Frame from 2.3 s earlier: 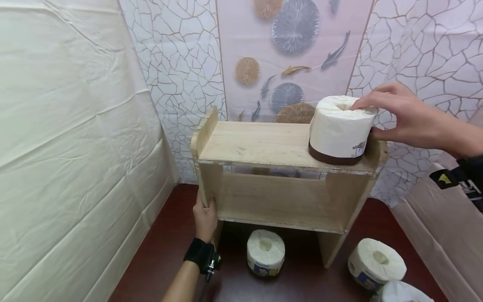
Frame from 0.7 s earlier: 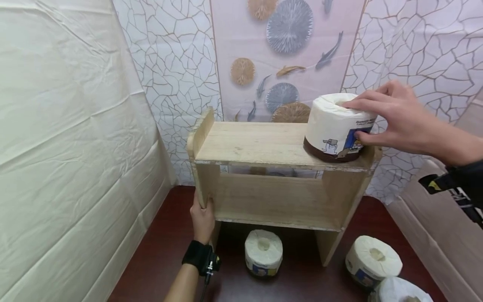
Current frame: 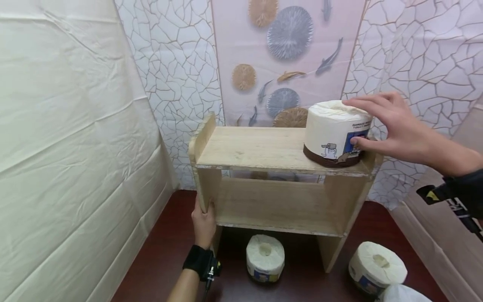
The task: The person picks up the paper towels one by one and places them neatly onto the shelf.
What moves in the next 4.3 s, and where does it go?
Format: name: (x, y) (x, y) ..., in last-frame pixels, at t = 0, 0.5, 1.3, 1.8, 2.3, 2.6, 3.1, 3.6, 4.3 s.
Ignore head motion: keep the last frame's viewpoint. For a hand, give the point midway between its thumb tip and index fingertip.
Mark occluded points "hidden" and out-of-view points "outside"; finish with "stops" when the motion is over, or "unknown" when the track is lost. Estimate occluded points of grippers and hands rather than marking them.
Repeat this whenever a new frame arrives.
right hand: (352, 124) (371, 120) (358, 128) (356, 127) (356, 126) (354, 126) (355, 125) (365, 120) (368, 134)

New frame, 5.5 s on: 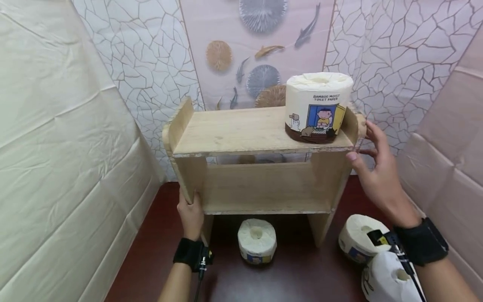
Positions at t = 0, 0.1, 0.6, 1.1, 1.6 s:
right hand: (360, 135) (364, 143) (372, 179) (366, 215) (373, 253)

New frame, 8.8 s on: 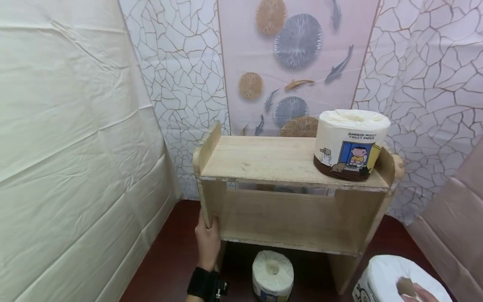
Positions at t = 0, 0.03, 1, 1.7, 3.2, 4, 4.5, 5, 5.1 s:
white paper roll with black cartoon drawing: hidden hidden hidden (381, 263) (371, 216) (341, 190) (330, 173) (320, 164) (318, 162)

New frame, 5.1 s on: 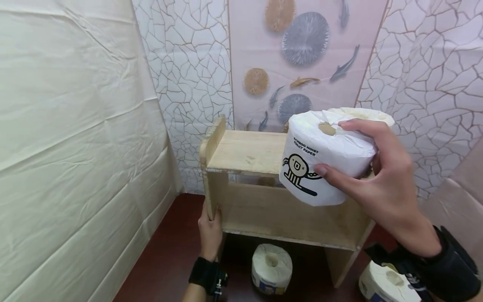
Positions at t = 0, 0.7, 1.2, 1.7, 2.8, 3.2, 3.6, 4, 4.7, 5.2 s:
white paper roll with black cartoon drawing: (326, 158) (310, 148) (291, 143) (278, 137) (261, 136) (257, 134) (251, 135) stops
right hand: (335, 149) (315, 139) (294, 133) (279, 127) (259, 126) (254, 124) (249, 125) (247, 128) stops

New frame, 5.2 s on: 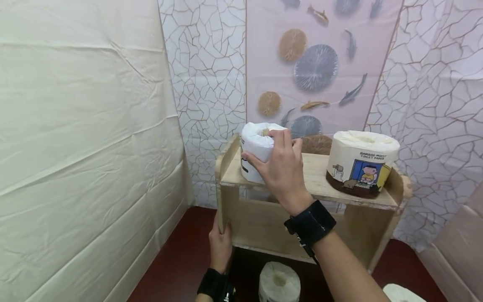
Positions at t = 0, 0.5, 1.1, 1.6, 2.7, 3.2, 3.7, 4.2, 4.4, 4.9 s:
right hand: (260, 146) (264, 144) (287, 165) (317, 188) (360, 207) (388, 219) (390, 219) (381, 222) stops

